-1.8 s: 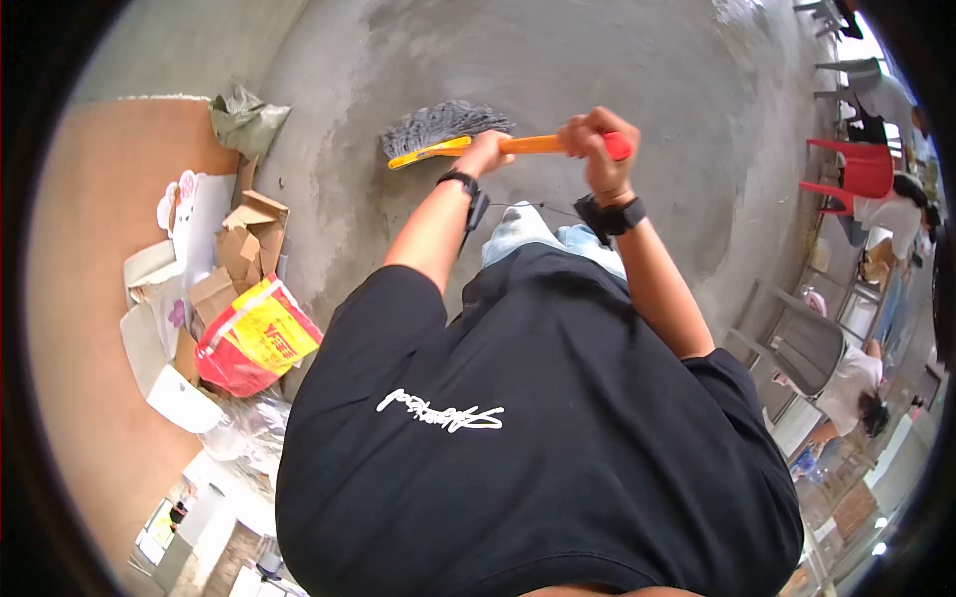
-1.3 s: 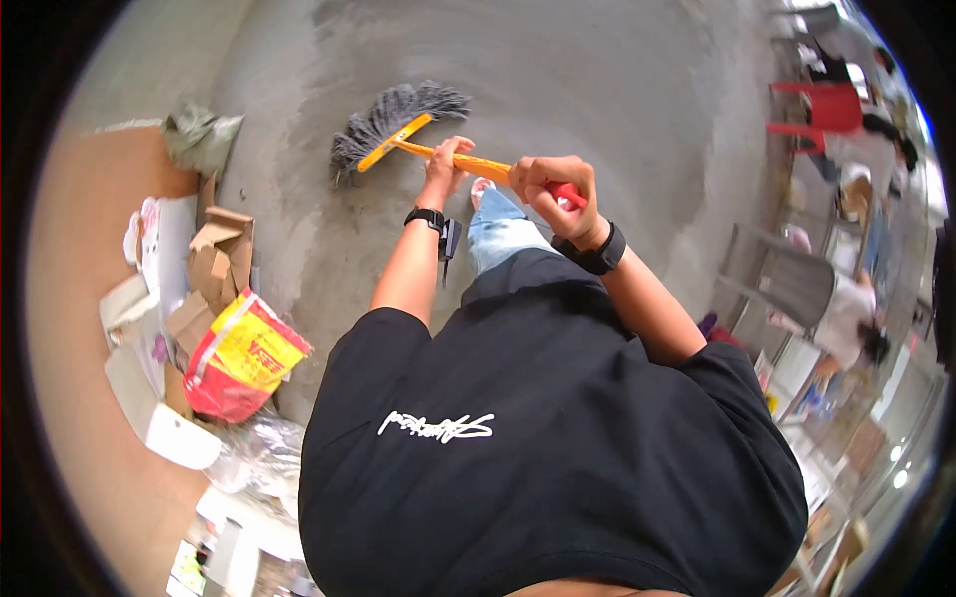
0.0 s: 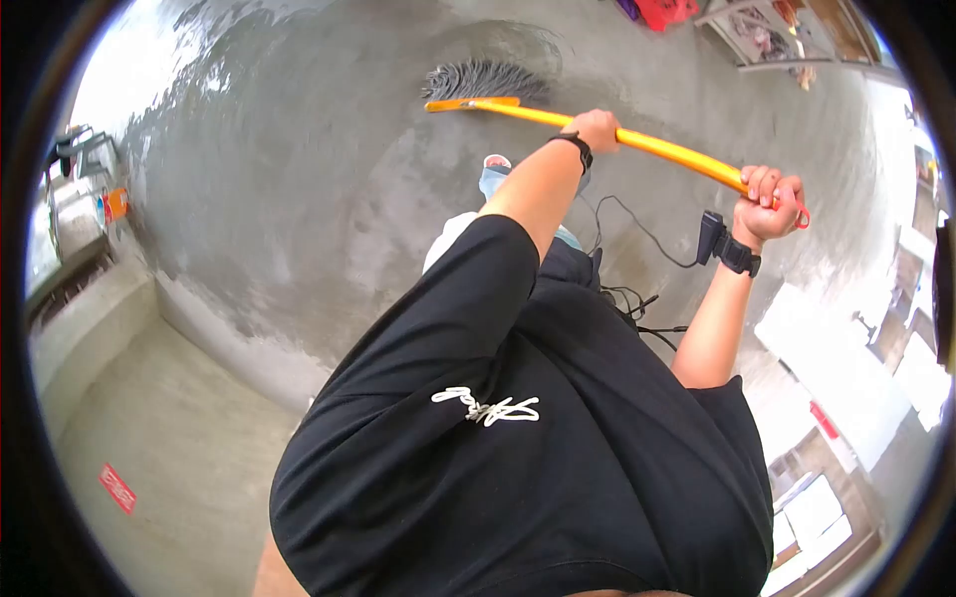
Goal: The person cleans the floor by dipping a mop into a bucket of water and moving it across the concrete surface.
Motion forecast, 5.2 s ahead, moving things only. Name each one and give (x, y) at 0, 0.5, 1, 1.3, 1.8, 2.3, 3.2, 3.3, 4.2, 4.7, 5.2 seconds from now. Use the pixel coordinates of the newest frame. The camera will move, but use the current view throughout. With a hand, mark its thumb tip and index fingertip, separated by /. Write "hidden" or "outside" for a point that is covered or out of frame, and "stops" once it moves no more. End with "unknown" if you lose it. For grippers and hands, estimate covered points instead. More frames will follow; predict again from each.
mop with orange handle and gray strings: (562, 121) (530, 287) (492, 416) (533, 394) (768, 301) (803, 284) (598, 430) (602, 442) (823, 317) (823, 298) (773, 382)
left hand: (612, 144)/(614, 137) (528, 254)/(517, 239) (472, 374)/(477, 373) (506, 345)/(502, 344) (733, 257)/(736, 254) (777, 262)/(778, 256) (589, 386)/(580, 384) (591, 394)/(584, 394) (799, 283)/(796, 280) (805, 288)/(805, 280) (756, 356)/(754, 346)
right hand: (785, 188)/(779, 198) (655, 262)/(663, 267) (532, 468)/(530, 470) (603, 452)/(606, 448) (822, 379)/(823, 377) (855, 346)/(851, 346) (643, 471)/(644, 466) (641, 491)/(644, 487) (856, 377)/(854, 377) (873, 337)/(869, 340) (850, 386)/(848, 385)

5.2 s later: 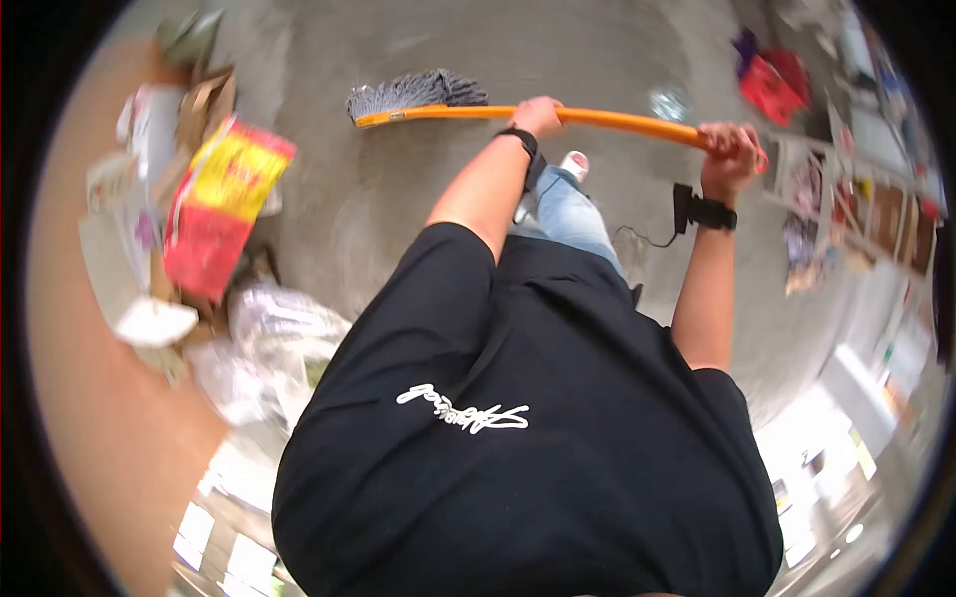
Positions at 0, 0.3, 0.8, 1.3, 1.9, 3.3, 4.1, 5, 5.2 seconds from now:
mop with orange handle and gray strings: (571, 115) (362, 188) (456, 189) (703, 313) (695, 361) (524, 379) (693, 407) (653, 376) (641, 399)
left hand: (557, 124)/(562, 113) (368, 165)/(373, 168) (449, 169)/(444, 158) (671, 275)/(674, 268) (683, 339)/(683, 335) (514, 320)/(517, 316) (675, 384)/(686, 376) (624, 377)/(628, 375) (614, 401)/(618, 398)
right hand: (739, 134)/(735, 147) (377, 212)/(375, 213) (591, 242)/(598, 253) (739, 424)/(728, 424) (723, 466)/(717, 464) (603, 475)/(609, 468) (699, 460)/(694, 458) (627, 422)/(624, 424) (620, 447)/(615, 447)

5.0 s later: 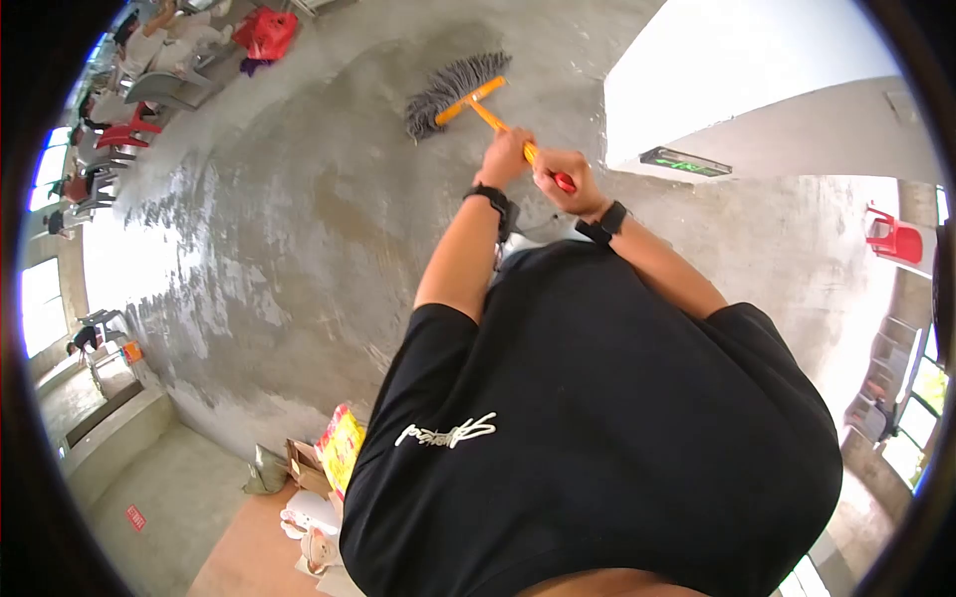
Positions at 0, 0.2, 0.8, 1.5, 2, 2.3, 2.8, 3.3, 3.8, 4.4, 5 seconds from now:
mop with orange handle and gray strings: (493, 122) (521, 146) (667, 250) (673, 212) (639, 245) (609, 244) (606, 141) (606, 95) (613, 109) (717, 177) (653, 255)
left hand: (532, 155)/(531, 148) (566, 177)/(564, 169) (670, 266)/(676, 261) (571, 207)/(567, 217) (611, 235)/(610, 237) (577, 220)/(577, 224) (602, 165)/(597, 155) (608, 162)/(615, 140) (623, 156)/(627, 148) (692, 178)/(689, 169) (685, 221)/(676, 212)
right hand: (541, 180)/(549, 185) (593, 199)/(597, 206) (740, 302)/(739, 311) (706, 294)/(707, 273) (736, 338)/(739, 336) (696, 359)/(702, 352) (669, 267)/(659, 276) (659, 188)/(666, 170) (684, 226)/(683, 209) (802, 200)/(798, 198) (796, 189)/(785, 193)

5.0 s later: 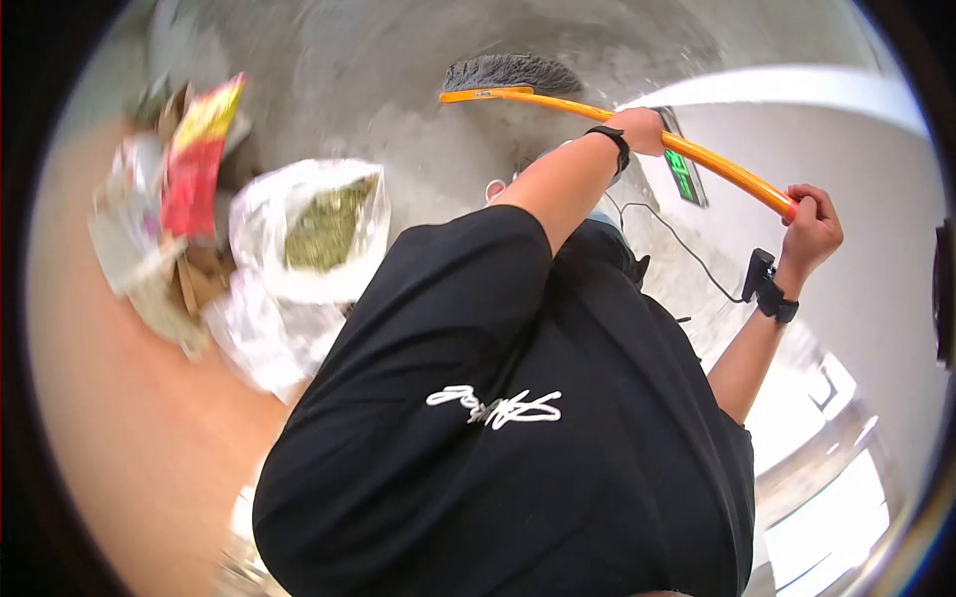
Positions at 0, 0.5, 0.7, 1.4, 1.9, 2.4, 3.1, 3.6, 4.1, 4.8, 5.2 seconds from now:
mop with orange handle and gray strings: (597, 113) (461, 259) (479, 269) (694, 378) (685, 401) (589, 397) (577, 425) (715, 458) (730, 458) (721, 484) (687, 474)
left hand: (652, 148)/(651, 140) (517, 213)/(516, 194) (516, 215)/(512, 200) (670, 336)/(671, 332) (671, 374)/(671, 368) (587, 356)/(588, 344) (566, 372)/(566, 372) (702, 411)/(705, 407) (718, 425)/(720, 422) (707, 427)/(712, 424) (673, 401)/(677, 397)
right hand: (807, 199)/(793, 187) (591, 438)/(542, 399) (591, 425)/(585, 420) (740, 468)/(726, 470) (735, 479)/(726, 479) (681, 466)/(672, 462) (616, 496)/(617, 489) (736, 516)/(734, 512) (726, 509)/(726, 508) (715, 562)/(718, 551) (702, 557)/(704, 547)

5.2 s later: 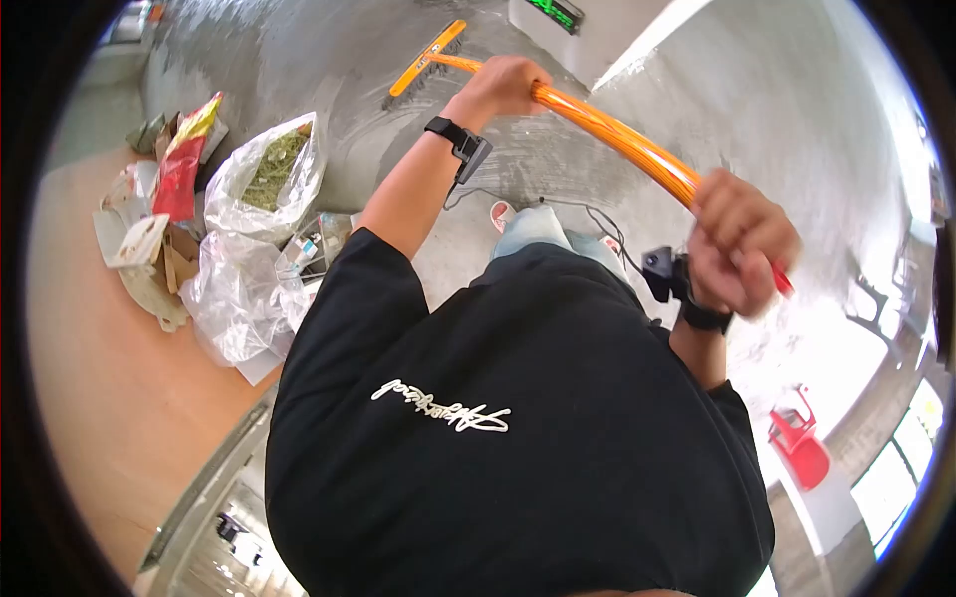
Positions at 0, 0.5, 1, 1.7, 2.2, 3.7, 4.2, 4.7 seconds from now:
mop with orange handle and gray strings: (553, 99) (459, 154) (588, 211) (657, 339) (615, 476) (780, 284) (843, 238) (790, 277)
left hand: (535, 102)/(535, 92) (470, 154)/(469, 145) (572, 195)/(570, 189) (641, 310)/(638, 308) (604, 422)/(599, 426) (743, 251)/(745, 250) (817, 216)/(812, 211) (759, 242)/(753, 242)
right hand: (749, 262)/(740, 259) (478, 198)/(490, 201) (646, 269)/(656, 272) (675, 420)/(685, 416) (630, 540)/(633, 539) (859, 308)/(854, 310) (877, 308)/(877, 305) (832, 356)/(839, 353)

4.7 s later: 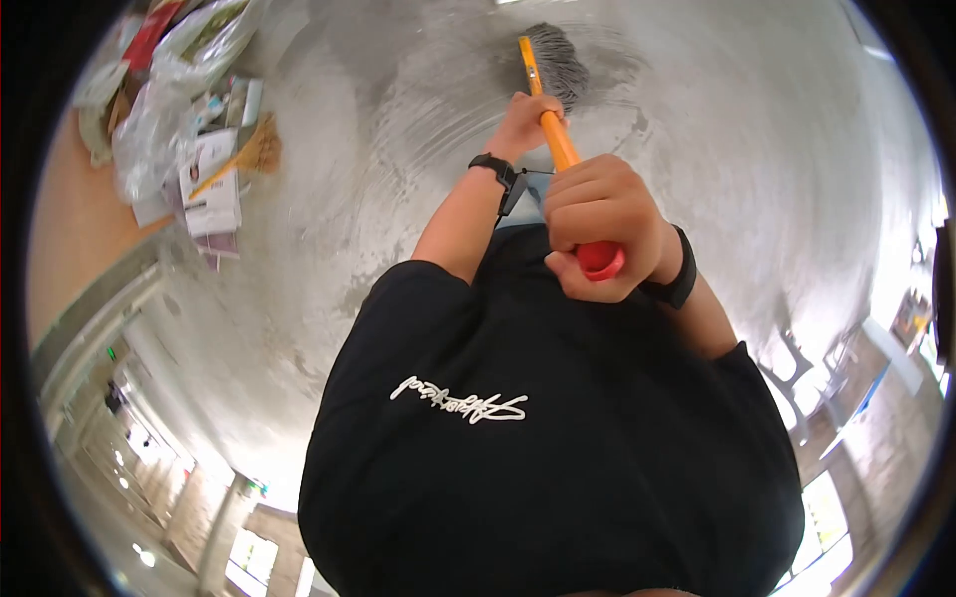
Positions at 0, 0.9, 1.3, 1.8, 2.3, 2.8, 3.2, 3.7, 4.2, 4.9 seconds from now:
mop with orange handle and gray strings: (554, 130) (362, 211) (467, 154) (737, 143) (725, 176) (510, 136) (376, 227) (486, 182) (789, 182) (794, 127)
left hand: (568, 124)/(558, 122) (386, 197)/(379, 195) (462, 143)/(464, 137) (700, 140)/(695, 136) (698, 179)/(697, 175) (507, 146)/(506, 140) (394, 214)/(392, 211) (466, 172)/(469, 165) (743, 170)/(755, 159) (441, 121)/(438, 114)
right hand: (565, 246)/(588, 244) (356, 194)/(374, 213) (586, 166)/(598, 169) (848, 243)/(835, 250) (835, 282)/(826, 281) (689, 115)/(675, 124) (388, 254)/(391, 248) (592, 200)/(591, 204) (834, 238)/(827, 245) (801, 82)/(800, 97)

